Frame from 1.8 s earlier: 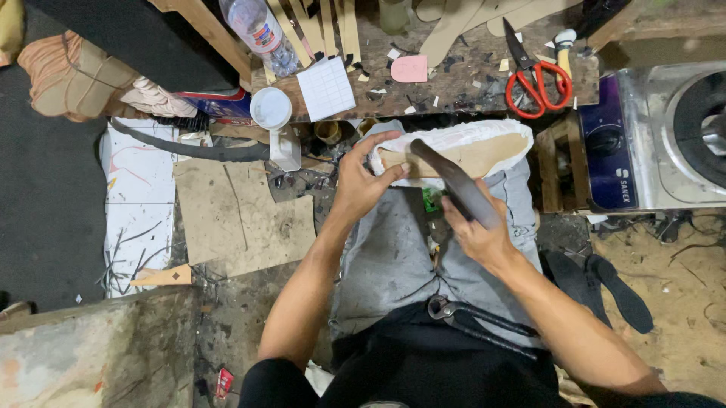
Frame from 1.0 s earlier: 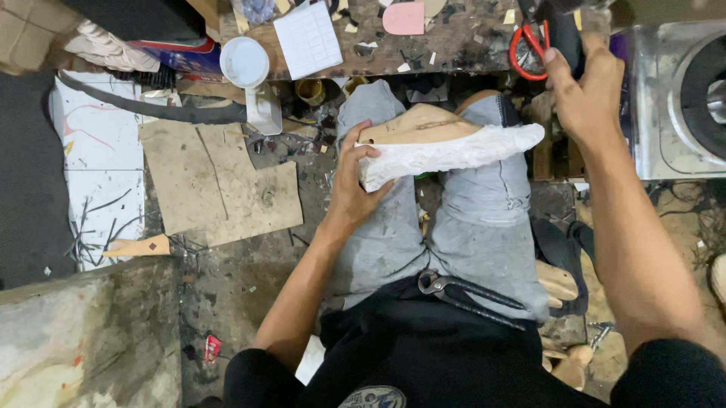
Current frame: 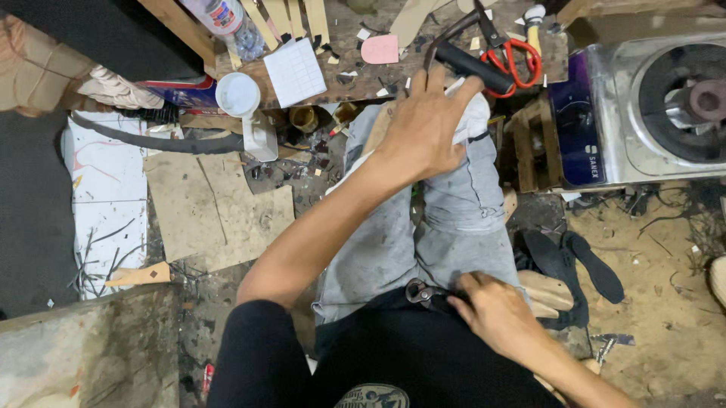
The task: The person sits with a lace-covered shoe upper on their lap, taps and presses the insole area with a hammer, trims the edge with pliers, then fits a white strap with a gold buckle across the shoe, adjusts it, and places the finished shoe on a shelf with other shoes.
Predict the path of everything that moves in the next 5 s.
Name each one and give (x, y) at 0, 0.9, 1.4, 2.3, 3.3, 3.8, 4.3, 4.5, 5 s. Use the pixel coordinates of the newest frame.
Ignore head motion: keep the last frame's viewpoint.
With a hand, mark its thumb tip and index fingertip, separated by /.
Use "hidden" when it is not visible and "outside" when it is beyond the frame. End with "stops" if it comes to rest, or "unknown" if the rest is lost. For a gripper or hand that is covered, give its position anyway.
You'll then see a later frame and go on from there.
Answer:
white lace shoe on wooden last: (431, 119) (416, 136) (414, 141) (425, 139) (434, 136) (435, 133) (438, 131) stops
black-handled metal pliers: (445, 298) (433, 196) (421, 201) (404, 203) (419, 190) (423, 183) (430, 173) (441, 161) (446, 157)
left hand: (456, 146)/(478, 80) (391, 175)/(388, 137) (384, 191)/(380, 146) (387, 175)/(394, 144) (399, 167)/(410, 136) (406, 158)/(414, 128) (410, 156)/(419, 123) (412, 159)/(423, 123) (422, 152)/(433, 117)
right hand: (448, 302)/(460, 286) (425, 211)/(424, 201) (417, 222)/(415, 207) (421, 216)/(420, 199) (435, 204)/(436, 192) (444, 191)/(444, 180) (449, 190)/(452, 176) (450, 187)/(458, 174) (455, 179)/(466, 167)

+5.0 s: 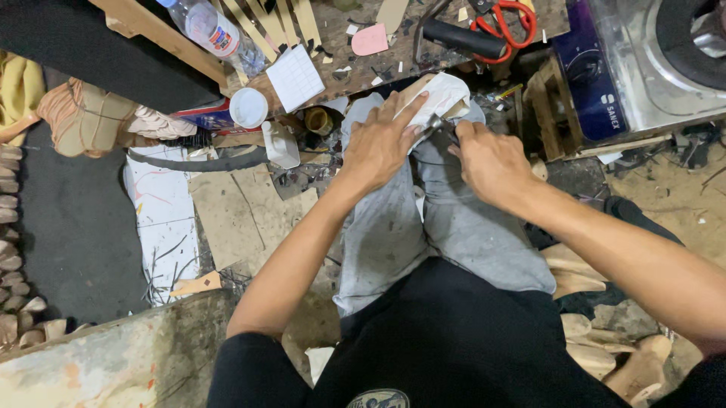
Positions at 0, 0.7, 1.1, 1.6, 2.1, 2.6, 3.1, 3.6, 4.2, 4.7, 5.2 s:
white lace shoe on wooden last: (432, 104) (441, 101) (444, 101) (425, 122) (434, 142) (437, 147) (436, 143) (435, 136) (407, 131) (417, 135) (382, 130)
black-handled cobbler's hammer: (457, 35) (457, 35) (457, 35) (444, 33) (607, 9) (556, 188) (501, 195) (445, 193) (523, 14) (442, 36) (450, 40)
black-handled metal pliers: (447, 134) (462, 130) (453, 171) (464, 258) stops
left hand: (417, 132)/(424, 95) (433, 125)/(441, 83) (444, 115)/(451, 81) (405, 183)/(395, 116) (397, 187)/(398, 141) (399, 190)/(400, 144) (400, 185)/(399, 138) (404, 188)/(399, 143) (351, 177)/(356, 130) (350, 177)/(363, 132) (354, 140)/(395, 120)
right hand: (457, 154)/(467, 140) (475, 155)/(481, 142) (466, 186)/(472, 180) (451, 46)/(463, 21) (556, 67)/(560, 53) (520, 196)/(526, 181) (476, 194)/(478, 183) (439, 206)/(452, 190) (502, 47)/(507, 58) (447, 45)/(454, 27) (421, 194)/(419, 153)

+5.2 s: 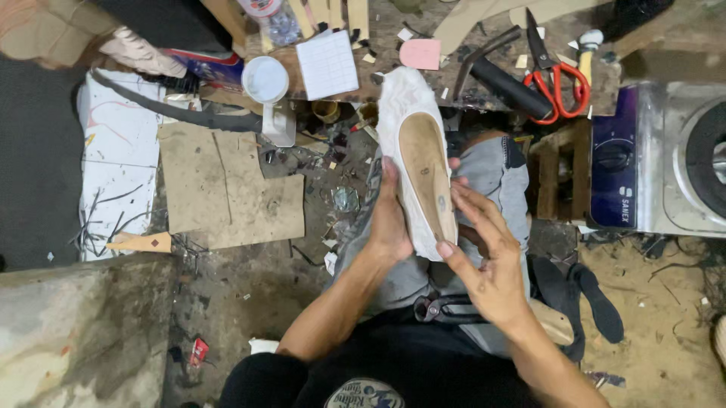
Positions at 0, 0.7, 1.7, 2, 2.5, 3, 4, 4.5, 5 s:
white lace shoe on wooden last: (417, 162) (429, 222) (507, 175) (457, 180) (446, 184) (443, 182) (440, 180) (437, 182) (430, 187)
left hand: (381, 160)/(426, 149) (386, 192)/(446, 188) (470, 220)/(483, 147) (479, 199)/(501, 138) (480, 199)/(510, 141) (482, 196)/(509, 133) (485, 194)/(498, 144) (484, 195)/(484, 149) (477, 198)/(473, 154)
right hand: (448, 249)/(456, 205) (451, 274)/(473, 265) (520, 226)/(570, 172) (550, 171)/(532, 148) (513, 163)/(521, 142) (504, 162)/(507, 141) (503, 153)/(499, 148) (489, 153)/(479, 151) (480, 155)/(475, 152)

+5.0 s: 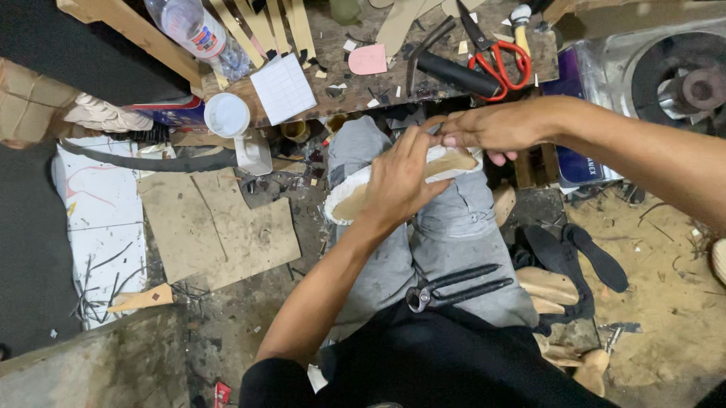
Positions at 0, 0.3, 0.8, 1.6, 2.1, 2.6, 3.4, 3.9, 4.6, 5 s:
white lace shoe on wooden last: (403, 181) (398, 174) (395, 175) (399, 178) (401, 176) (400, 174) (406, 183) (437, 166) (405, 191) (413, 204)
black-handled cobbler's hammer: (451, 73) (451, 73) (449, 58) (492, 158) (523, 198) (517, 170) (539, 89) (440, 64) (455, 84) (455, 84)
left hand: (448, 182)/(434, 142) (444, 176)/(426, 131) (437, 173)/(416, 131) (446, 174)/(424, 131) (445, 176)/(420, 134) (444, 174)/(421, 129) (457, 186)/(439, 136) (458, 189)/(448, 124) (415, 206)/(373, 131) (425, 255)/(383, 159)
right hand: (441, 142)/(438, 140) (443, 119)/(442, 124) (441, 70)/(461, 68) (486, 184)/(495, 177) (481, 197)/(495, 184) (484, 182)/(490, 178) (517, 108)/(512, 123) (444, 74)/(451, 54) (418, 211)/(427, 172) (435, 247)/(439, 195)

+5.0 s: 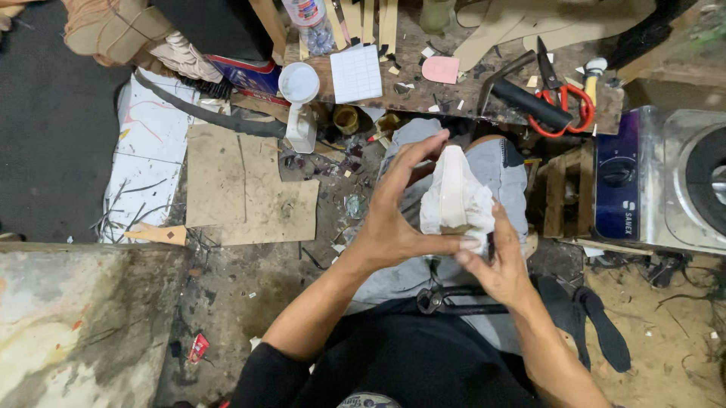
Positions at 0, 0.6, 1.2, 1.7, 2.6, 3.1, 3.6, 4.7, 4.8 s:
white lace shoe on wooden last: (456, 197) (433, 245) (434, 226) (458, 206) (451, 223) (446, 241) (414, 179) (417, 188) (418, 189)
black-handled metal pliers: (458, 301) (458, 301) (458, 301) (458, 301) (458, 301) (458, 301) (450, 304) (457, 276) (467, 265)
left hand: (458, 240)/(448, 140) (416, 141)/(429, 169) (413, 132)/(422, 151) (453, 138)/(456, 178) (426, 159)/(466, 178) (455, 197)/(454, 211) (361, 94)/(390, 138) (372, 115)/(392, 143) (374, 122)/(395, 145)
right hand: (460, 249)/(478, 202) (443, 258)/(434, 229) (447, 244)/(438, 221) (444, 253)/(484, 192) (448, 230)/(473, 205) (438, 248)/(483, 213) (460, 318)/(453, 287) (451, 283)/(461, 278) (453, 269)/(459, 272)

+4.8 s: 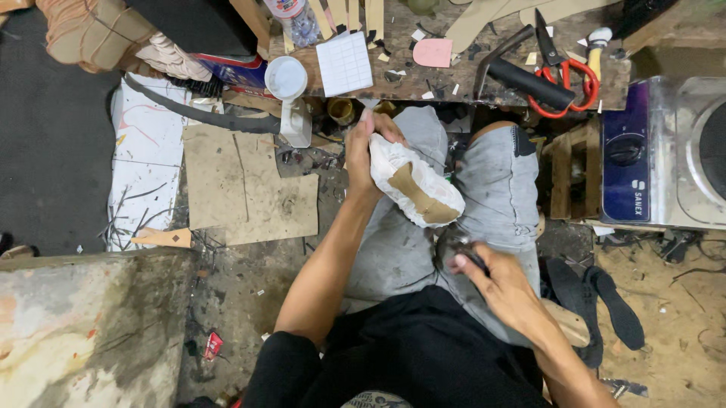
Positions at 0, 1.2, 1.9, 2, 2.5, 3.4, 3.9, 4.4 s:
white lace shoe on wooden last: (414, 184) (425, 205) (426, 212) (427, 213) (419, 214) (463, 162) (457, 171) (460, 172)
black-handled cobbler's hammer: (523, 82) (523, 82) (523, 82) (523, 82) (523, 82) (512, 75) (491, 173) (470, 204)
black-handled metal pliers: (470, 257) (421, 232) (417, 240) (411, 242) (404, 249) (424, 313) stops
left hand: (364, 117)/(387, 139) (395, 214)/(415, 187) (395, 218)/(417, 195) (394, 221)/(416, 197) (395, 221)/(413, 204) (427, 178)/(399, 123) (426, 193)/(405, 146) (426, 192)/(399, 146)
right hand: (455, 263)/(462, 264) (440, 252)/(444, 237) (413, 260)/(424, 251) (407, 261)/(420, 252) (398, 268)/(405, 268) (509, 90)/(525, 67) (464, 191)/(468, 183) (441, 223)/(446, 201)

